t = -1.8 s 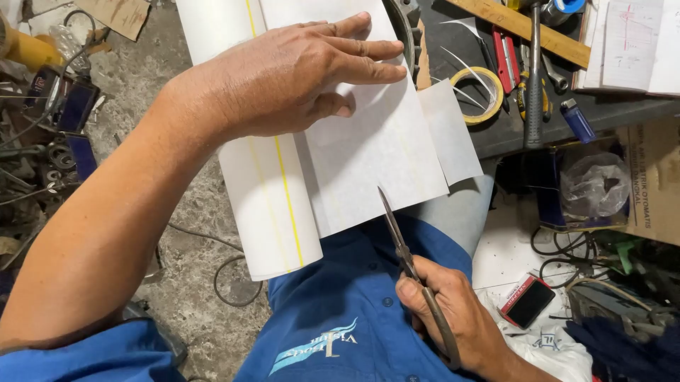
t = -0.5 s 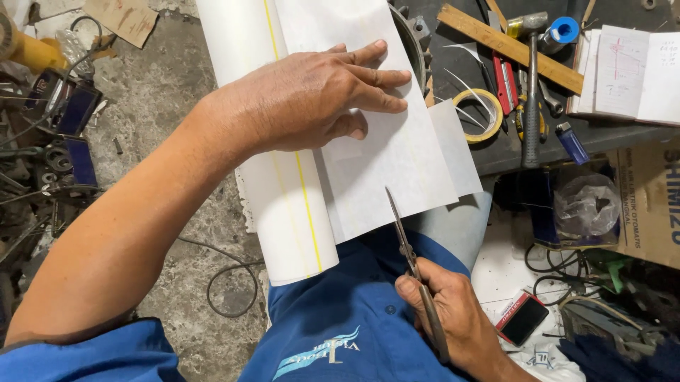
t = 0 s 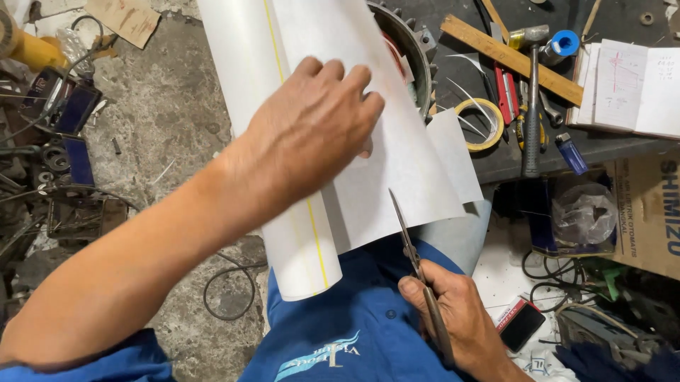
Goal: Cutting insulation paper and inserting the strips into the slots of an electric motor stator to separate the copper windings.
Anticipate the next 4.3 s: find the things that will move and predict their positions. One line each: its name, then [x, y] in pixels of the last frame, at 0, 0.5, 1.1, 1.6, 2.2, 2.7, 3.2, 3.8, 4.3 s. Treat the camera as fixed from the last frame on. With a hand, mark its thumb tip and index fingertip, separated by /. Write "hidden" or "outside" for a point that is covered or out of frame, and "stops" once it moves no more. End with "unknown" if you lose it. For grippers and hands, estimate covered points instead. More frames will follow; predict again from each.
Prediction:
roll of white insulation paper with a yellow line: [260, 95] [247, 131] [229, 148] [245, 146] [250, 143] [253, 136] [282, 120] [291, 116] [282, 116]
large dark metal scissors: [418, 270] [419, 267] [428, 258] [436, 261] [436, 255] [439, 250] [450, 248] [468, 259] [448, 245]
left hand: [367, 150]/[355, 115] [366, 218]/[385, 173] [387, 255]/[400, 221] [396, 272]/[413, 232] [402, 277]/[418, 236] [440, 317]/[391, 290] [402, 212]/[450, 97] [405, 208]/[447, 95] [401, 217]/[442, 102]
right hand: [400, 278]/[422, 307] [405, 278]/[424, 309] [412, 267]/[439, 302] [420, 266]/[441, 306] [418, 262]/[436, 299] [423, 260]/[451, 300] [445, 253]/[425, 279] [496, 246]/[447, 300] [442, 259]/[431, 272]

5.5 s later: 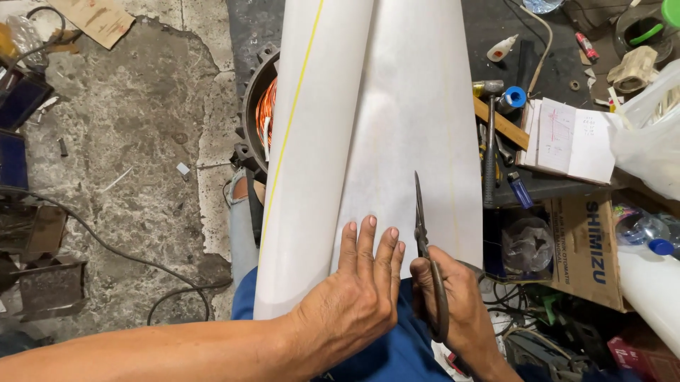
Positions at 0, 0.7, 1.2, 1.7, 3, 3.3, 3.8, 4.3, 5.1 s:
roll of white insulation paper with a yellow line: [311, 138] [313, 134] [313, 132] [315, 130] [296, 121] [294, 124] [296, 122] [297, 123] [301, 106]
large dark metal scissors: [423, 246] [422, 241] [426, 231] [427, 221] [429, 226] [430, 227] [430, 214] [427, 206] [429, 185]
left hand: [394, 291]/[407, 243] [397, 293]/[407, 243] [398, 297]/[409, 250] [401, 302]/[411, 259] [404, 186]/[401, 100] [404, 189]/[401, 100] [403, 191]/[402, 101] stops
right hand: [415, 257]/[428, 291] [415, 252]/[419, 288] [415, 242]/[429, 276] [418, 230]/[435, 265] [423, 231]/[437, 265] [421, 230]/[438, 266] [421, 216]/[433, 256] [420, 208]/[435, 247] [418, 186]/[429, 228]

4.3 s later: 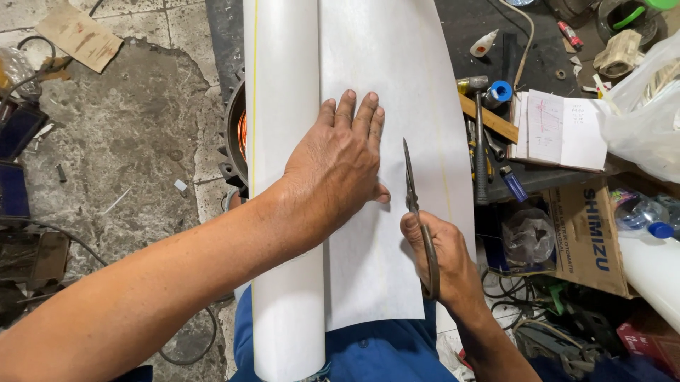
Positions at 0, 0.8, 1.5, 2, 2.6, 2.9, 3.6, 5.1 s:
roll of white insulation paper with a yellow line: [279, 138] [282, 120] [283, 120] [288, 121] [287, 113] [269, 175] [287, 175] [280, 160]
large dark metal scissors: [414, 211] [414, 190] [412, 171] [412, 158] [415, 160] [419, 195] [423, 208] [420, 193]
left hand: [390, 198]/[380, 108] [387, 198]/[380, 109] [388, 215]/[382, 108] [386, 214]/[388, 116] [385, 208]/[385, 120] [376, 117]/[383, 38] [409, 44]/outside [396, 202]/[385, 112]
right hand: [406, 214]/[426, 251] [402, 193]/[418, 233] [398, 175]/[419, 214] [394, 162]/[425, 203] [387, 182]/[409, 194] [390, 221]/[424, 229] [395, 228]/[420, 244] [415, 198]/[427, 233]

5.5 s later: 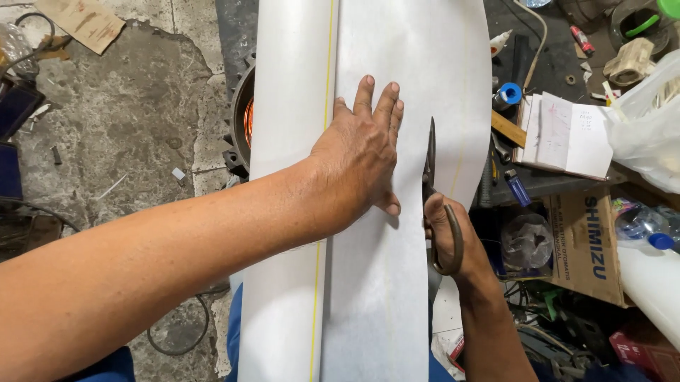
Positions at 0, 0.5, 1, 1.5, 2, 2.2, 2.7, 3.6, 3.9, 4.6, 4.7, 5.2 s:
roll of white insulation paper with a yellow line: [289, 143] [293, 139] [331, 135] [331, 125] [328, 122] [333, 124] [340, 125] [341, 125] [341, 124] [340, 120] [339, 118] [338, 108]
large dark metal scissors: [428, 190] [432, 191] [432, 180] [430, 169] [444, 167] [439, 168] [438, 172] [439, 170] [439, 165] [436, 149] [436, 148] [433, 124]
left hand: [404, 213]/[399, 105] [394, 219]/[382, 133] [395, 300]/[433, 266] [370, 323]/[404, 269] [391, 269]/[404, 280] [409, 268]/[418, 279] [419, 276]/[424, 282] [419, 281]/[426, 285] [415, 283]/[420, 290] [419, 296]/[415, 301] [417, 295]/[417, 301] [414, 296]/[412, 305]
right hand: [433, 196]/[427, 228] [447, 190]/[426, 226] [447, 175]/[428, 224] [434, 168]/[413, 210] [432, 171]/[436, 207] [431, 182]/[440, 203] [431, 185]/[446, 206] [427, 181]/[435, 205] [423, 172]/[435, 199] [421, 160]/[430, 183] [423, 156]/[428, 181] [420, 143]/[431, 166]

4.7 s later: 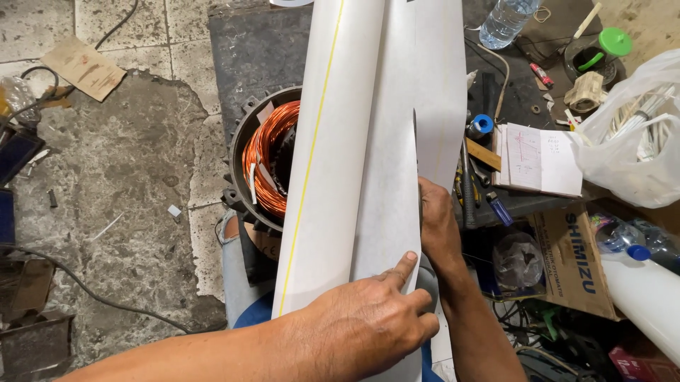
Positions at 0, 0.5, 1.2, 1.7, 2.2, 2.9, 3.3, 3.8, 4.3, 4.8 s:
roll of white insulation paper with a yellow line: [329, 159] [331, 151] [334, 149] [340, 151] [334, 151] [327, 151] [326, 144] [328, 128] [311, 130] [404, 167]
large dark metal scissors: [419, 180] [417, 159] [426, 143] [428, 135] [424, 118] [419, 96] [418, 79] [432, 92] [456, 159] [540, 172]
left hand: [411, 318]/[411, 325] [407, 320]/[406, 329] [407, 322]/[404, 334] [409, 331]/[405, 338] [406, 334]/[408, 337] [406, 340]/[404, 337] [405, 334]/[405, 334] [408, 310]/[406, 323] [312, 191]/[270, 126] [393, 248]/[363, 183]
right hand: [407, 188]/[414, 211] [404, 176]/[416, 196] [409, 153]/[424, 175] [419, 146]/[432, 162] [416, 130]/[427, 151] [415, 110]/[424, 129] [414, 95]/[423, 111] [423, 92]/[412, 127] [383, 191]/[392, 171] [432, 228]/[406, 168]

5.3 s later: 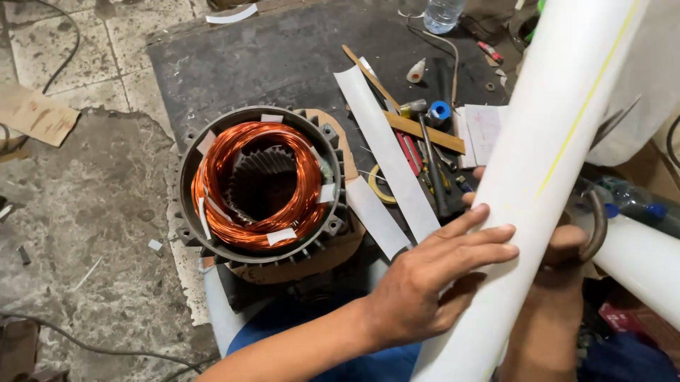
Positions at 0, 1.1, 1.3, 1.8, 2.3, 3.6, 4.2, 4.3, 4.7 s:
roll of white insulation paper with a yellow line: [537, 175] [416, 103] stops
large dark metal scissors: [588, 183] [475, 120] [451, 129] [439, 135] stops
small rectangular white paper piece: [376, 218] [376, 218] [376, 218] [376, 218] [371, 216] [409, 187] [430, 219] [429, 224] [423, 217]
left hand: [482, 274]/[508, 251] [326, 241]/[285, 197] [325, 239]/[284, 197] [323, 242]/[286, 200] [316, 239]/[286, 200] [309, 241]/[280, 203] [318, 240]/[286, 202] [319, 240]/[287, 202] [346, 296]/[335, 273]
right hand: [526, 196]/[508, 157] [475, 135]/[492, 131] [457, 145]/[472, 135] [377, 194]/[389, 185] [373, 205]/[376, 203] [416, 175]/[423, 171] [428, 203]/[436, 208] [427, 209]/[436, 217] [421, 198]/[433, 196]

